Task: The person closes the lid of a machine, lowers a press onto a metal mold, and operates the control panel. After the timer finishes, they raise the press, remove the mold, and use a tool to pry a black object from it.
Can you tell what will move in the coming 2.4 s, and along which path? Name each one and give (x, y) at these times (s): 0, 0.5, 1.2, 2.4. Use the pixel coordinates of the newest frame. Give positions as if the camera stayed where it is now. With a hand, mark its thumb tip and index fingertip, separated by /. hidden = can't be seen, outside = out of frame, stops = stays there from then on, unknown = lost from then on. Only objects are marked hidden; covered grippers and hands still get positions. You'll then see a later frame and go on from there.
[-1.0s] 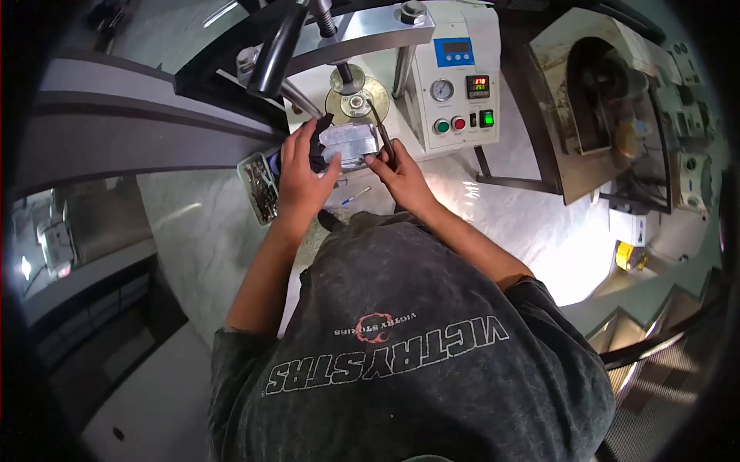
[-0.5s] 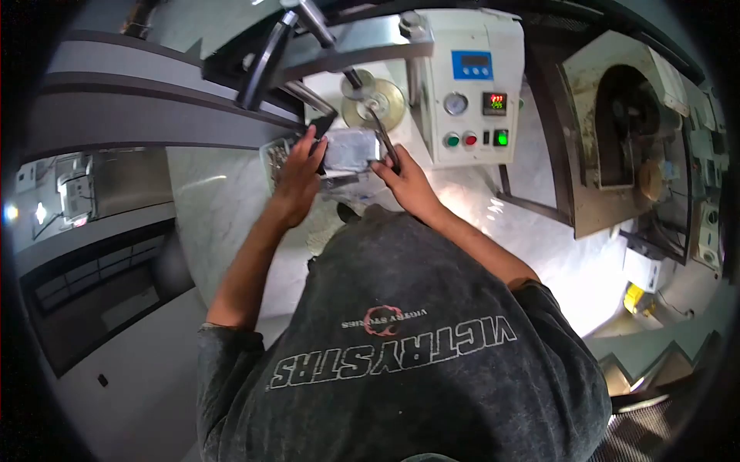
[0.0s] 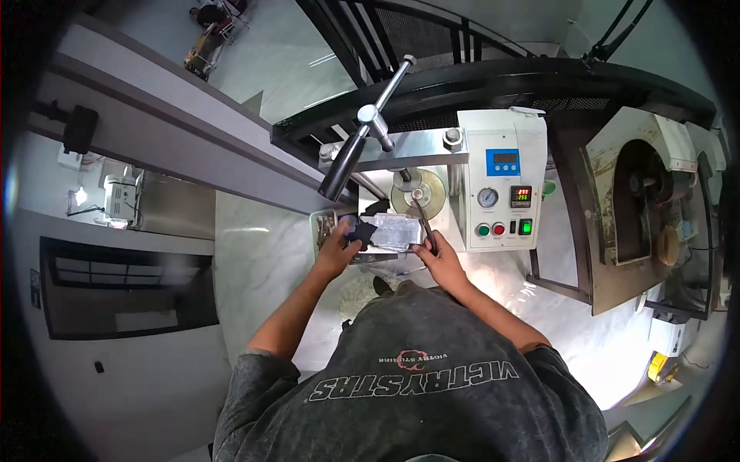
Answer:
black cloth: (363, 228) (349, 225) (376, 229) (379, 219)
slim dark metal pry tool: (427, 228) (424, 227) (437, 228) (501, 220)
left hand: (354, 238)/(341, 210) (353, 237)/(344, 219) (364, 251)/(382, 205) (372, 246)/(380, 213)
right hand: (415, 246)/(427, 248) (414, 247)/(426, 249) (425, 249)/(436, 253) (485, 236)/(508, 221)

